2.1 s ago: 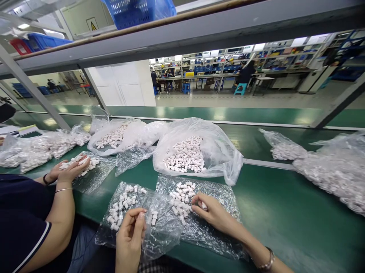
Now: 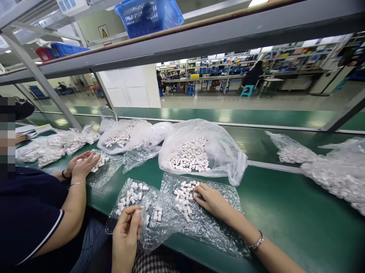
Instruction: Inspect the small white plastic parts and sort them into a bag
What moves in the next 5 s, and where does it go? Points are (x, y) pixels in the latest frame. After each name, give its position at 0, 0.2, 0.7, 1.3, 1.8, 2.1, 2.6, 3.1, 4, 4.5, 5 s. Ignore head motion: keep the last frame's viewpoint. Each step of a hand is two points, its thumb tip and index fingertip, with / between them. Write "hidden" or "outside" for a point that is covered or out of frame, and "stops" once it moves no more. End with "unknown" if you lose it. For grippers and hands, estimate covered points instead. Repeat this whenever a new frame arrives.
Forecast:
handful of small white plastic parts: (196, 194) (199, 197) (197, 207) (197, 212) (206, 195) (196, 194) hidden hidden hidden hidden hidden
handful of small white plastic parts: hidden hidden hidden hidden hidden hidden hidden hidden (204, 183) (204, 182) (197, 190)
left hand: (140, 211)/(139, 210) (138, 211)/(137, 210) (139, 210)/(138, 209) (138, 212)/(137, 211) (139, 211)/(139, 210) (141, 211)/(141, 211) (154, 216)/(155, 218) (155, 210)/(157, 212) (152, 208)/(153, 210) (149, 208)/(150, 210) (148, 209)/(148, 212)
right hand: (195, 196)/(195, 196) (198, 192)/(198, 197) (191, 209)/(192, 208) (186, 213)/(191, 216) (196, 191)/(198, 196) (192, 196)/(193, 193) (147, 224)/(146, 215) (201, 187)/(196, 183) (201, 175)/(197, 180) (200, 172)/(197, 183) (191, 190)/(192, 189)

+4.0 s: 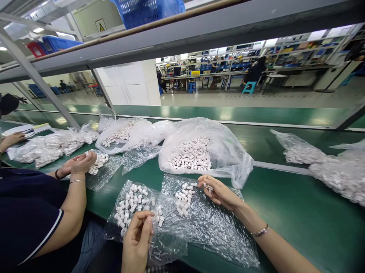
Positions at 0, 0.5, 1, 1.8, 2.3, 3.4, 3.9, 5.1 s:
handful of small white plastic parts: (207, 187) (207, 186) (200, 193) (204, 187) (192, 196) (181, 206) hidden hidden
handful of small white plastic parts: hidden hidden hidden hidden hidden hidden (191, 180) (195, 187)
left hand: (151, 216)/(152, 217) (148, 216)/(149, 217) (147, 217)/(148, 219) (145, 217)/(146, 217) (144, 217)/(147, 218) (136, 224)/(139, 224) (140, 218)/(141, 218) (133, 219)/(132, 218)
right hand: (203, 178)/(199, 183) (203, 175)/(199, 186) (193, 193)/(193, 193) (200, 176)/(195, 183) (189, 197)/(190, 197) (167, 205)/(164, 210) (190, 179)/(189, 182) (189, 177)/(189, 191)

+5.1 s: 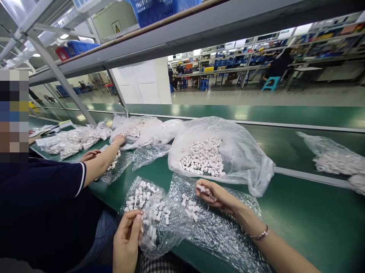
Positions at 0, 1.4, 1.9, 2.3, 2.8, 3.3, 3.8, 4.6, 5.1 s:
handful of small white plastic parts: (205, 190) (192, 221) hidden hidden hidden hidden hidden hidden hidden
handful of small white plastic parts: hidden hidden hidden hidden (204, 197) (206, 195) (199, 197) (198, 196) (196, 194)
left hand: (142, 216)/(141, 214) (147, 218)/(149, 218) (136, 220)/(136, 218) (132, 218)/(131, 215) (135, 216)/(134, 215) (135, 219)/(134, 216) (134, 219)/(133, 216) (132, 219)/(132, 217) (141, 211)/(142, 211)
right hand: (199, 179)/(198, 193) (186, 226)/(188, 221) (188, 197)/(187, 202) (188, 222)/(189, 217) (196, 194)/(194, 199) (201, 183)/(196, 193) (194, 189)/(192, 197) (191, 184)/(189, 193) (189, 196)/(190, 201)

